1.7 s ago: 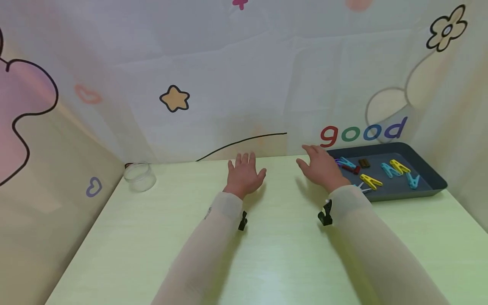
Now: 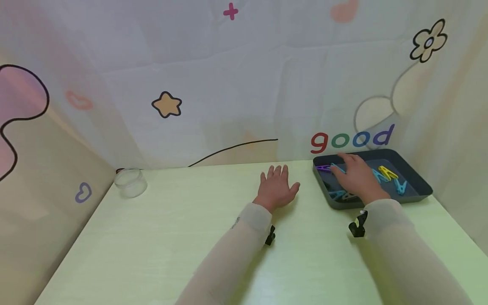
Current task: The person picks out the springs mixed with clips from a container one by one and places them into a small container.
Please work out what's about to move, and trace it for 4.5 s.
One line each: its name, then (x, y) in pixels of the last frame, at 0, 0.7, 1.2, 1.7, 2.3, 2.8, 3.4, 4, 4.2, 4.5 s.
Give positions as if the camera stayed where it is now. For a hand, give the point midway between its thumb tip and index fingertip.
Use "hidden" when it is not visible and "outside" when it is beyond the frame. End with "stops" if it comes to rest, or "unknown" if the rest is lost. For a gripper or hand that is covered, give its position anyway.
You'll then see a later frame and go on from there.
dark gray tray with clips and springs: (371, 178) (371, 178) (371, 178) (371, 178) (365, 177) (366, 178) (366, 179) (363, 181) (361, 180) (359, 181)
left hand: (291, 173) (304, 177) (313, 179) (319, 179) stops

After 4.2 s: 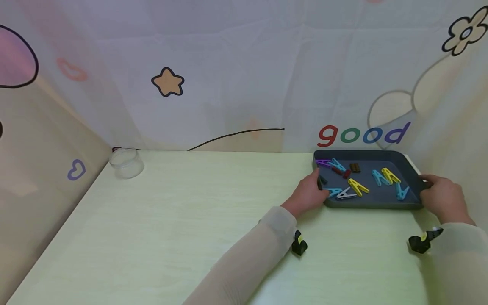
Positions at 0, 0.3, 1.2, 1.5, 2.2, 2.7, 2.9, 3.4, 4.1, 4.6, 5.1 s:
dark gray tray with clips and springs: (368, 180) (365, 180) (357, 181) (354, 181) (348, 183) (345, 184) (343, 184) (341, 185) (335, 186) (330, 188) (327, 188)
left hand: (321, 177) (318, 177) (308, 177) (305, 177) (298, 179) (295, 180) (293, 180) (290, 181) (283, 181) (278, 183) (274, 184)
right hand: (417, 183) (415, 184) (404, 185) (402, 185) (394, 185) (391, 185) (390, 185) (387, 187) (379, 188) (373, 188) (369, 189)

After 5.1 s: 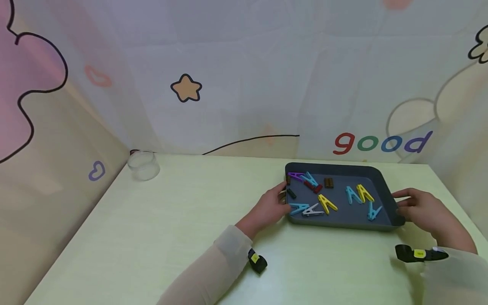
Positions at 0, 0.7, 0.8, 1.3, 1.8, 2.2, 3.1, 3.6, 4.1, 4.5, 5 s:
dark gray tray with clips and springs: (343, 197) (336, 198) (336, 198) (333, 199) (330, 202) (326, 202) stops
left hand: (288, 190) (283, 192) (282, 192) (278, 193) (275, 196) (271, 195) (268, 195) (265, 190) (254, 179) (245, 173) (233, 167)
right hand: (388, 199) (381, 200) (380, 200) (377, 200) (369, 199) (360, 192) stops

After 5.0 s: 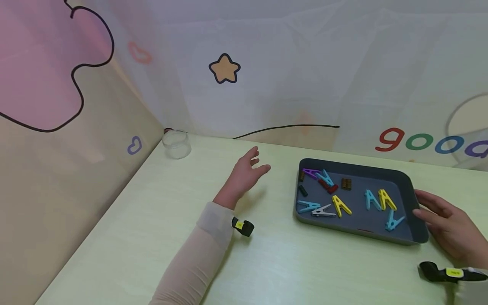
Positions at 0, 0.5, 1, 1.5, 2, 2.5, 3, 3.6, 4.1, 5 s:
left hand: (265, 155) (254, 151) (241, 147) (224, 143) (209, 141) unknown

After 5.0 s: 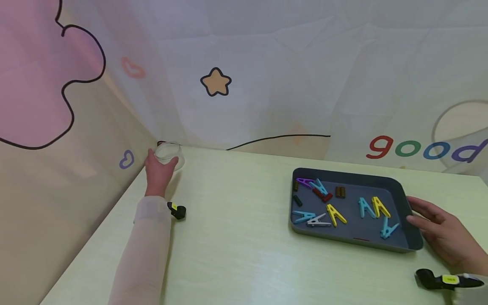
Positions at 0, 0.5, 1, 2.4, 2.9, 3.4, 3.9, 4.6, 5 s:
small clear round container: (169, 157) (169, 157) hidden (173, 154) (180, 157) (185, 152) (191, 154) (199, 156) (208, 159)

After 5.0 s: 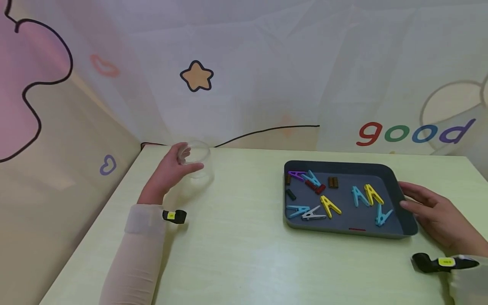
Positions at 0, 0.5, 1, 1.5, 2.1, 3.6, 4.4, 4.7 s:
small clear round container: (195, 159) (217, 165) (224, 169) (235, 177) (245, 183) (252, 186) stops
left hand: (201, 153) (221, 158) (228, 162) (238, 170) (248, 176) (255, 181) (254, 180) (251, 180)
right hand: (391, 188) (389, 188) (389, 188) (390, 188) (391, 188) (391, 186) (397, 180) (400, 170)

